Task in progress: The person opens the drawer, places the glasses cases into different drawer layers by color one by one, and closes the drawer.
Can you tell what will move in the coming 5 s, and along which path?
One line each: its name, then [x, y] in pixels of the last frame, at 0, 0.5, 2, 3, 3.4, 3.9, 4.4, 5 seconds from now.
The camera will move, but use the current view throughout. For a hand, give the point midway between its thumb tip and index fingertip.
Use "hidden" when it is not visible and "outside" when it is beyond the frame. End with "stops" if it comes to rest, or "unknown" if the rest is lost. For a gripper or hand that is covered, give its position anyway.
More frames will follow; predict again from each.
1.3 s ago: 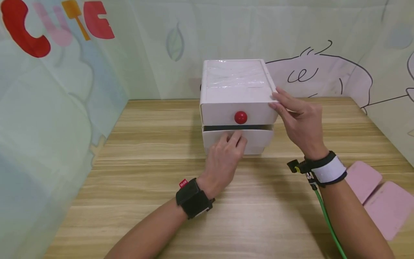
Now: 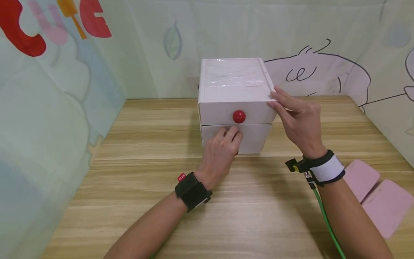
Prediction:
left hand: [230, 138] [229, 138] [223, 132] [224, 150] [223, 150] [225, 150] [226, 153] [227, 154]

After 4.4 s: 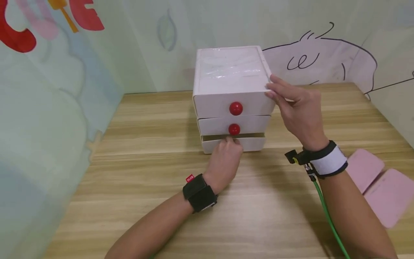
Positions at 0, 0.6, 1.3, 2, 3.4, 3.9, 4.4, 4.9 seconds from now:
white drawer with red knob: [234, 144] [233, 144] [234, 148] [235, 151] [237, 158] [237, 161] [238, 162] hidden
left hand: [224, 147] [225, 147] [226, 154] [228, 159] [233, 177] [234, 185] [235, 188] unknown

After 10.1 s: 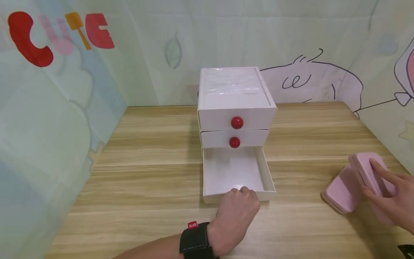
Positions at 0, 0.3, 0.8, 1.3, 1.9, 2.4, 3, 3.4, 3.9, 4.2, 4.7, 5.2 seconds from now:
pink glasses case: [375, 187] [362, 181] [344, 174] [322, 165] [292, 162] [274, 161] [257, 161] [249, 163] [238, 165] [235, 166] [233, 169] [233, 169]
right hand: [358, 170] [346, 168] [327, 168] [311, 167] [281, 168] [265, 168] [247, 169] [238, 171] [228, 173] [225, 173] [221, 175] [220, 173]

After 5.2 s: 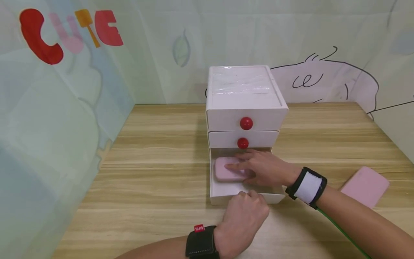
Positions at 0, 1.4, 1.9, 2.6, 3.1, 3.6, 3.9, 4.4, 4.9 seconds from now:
pink glasses case: [241, 170] [240, 157] stops
right hand: [227, 174] [230, 162] [230, 161] [259, 160] [298, 163] [335, 171] [343, 176] stops

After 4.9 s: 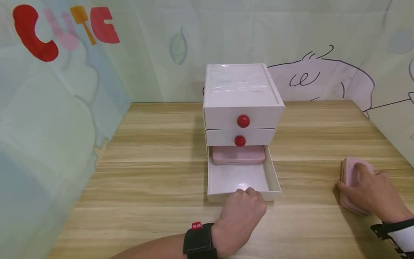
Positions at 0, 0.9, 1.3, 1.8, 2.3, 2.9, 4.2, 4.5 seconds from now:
pink glasses case: [357, 185] [341, 165] [327, 159] [306, 161] [278, 167] [250, 168] [239, 176] [239, 177]
right hand: [340, 175] [325, 163] [314, 163] [295, 165] [267, 173] [242, 174] [228, 178] [228, 179]

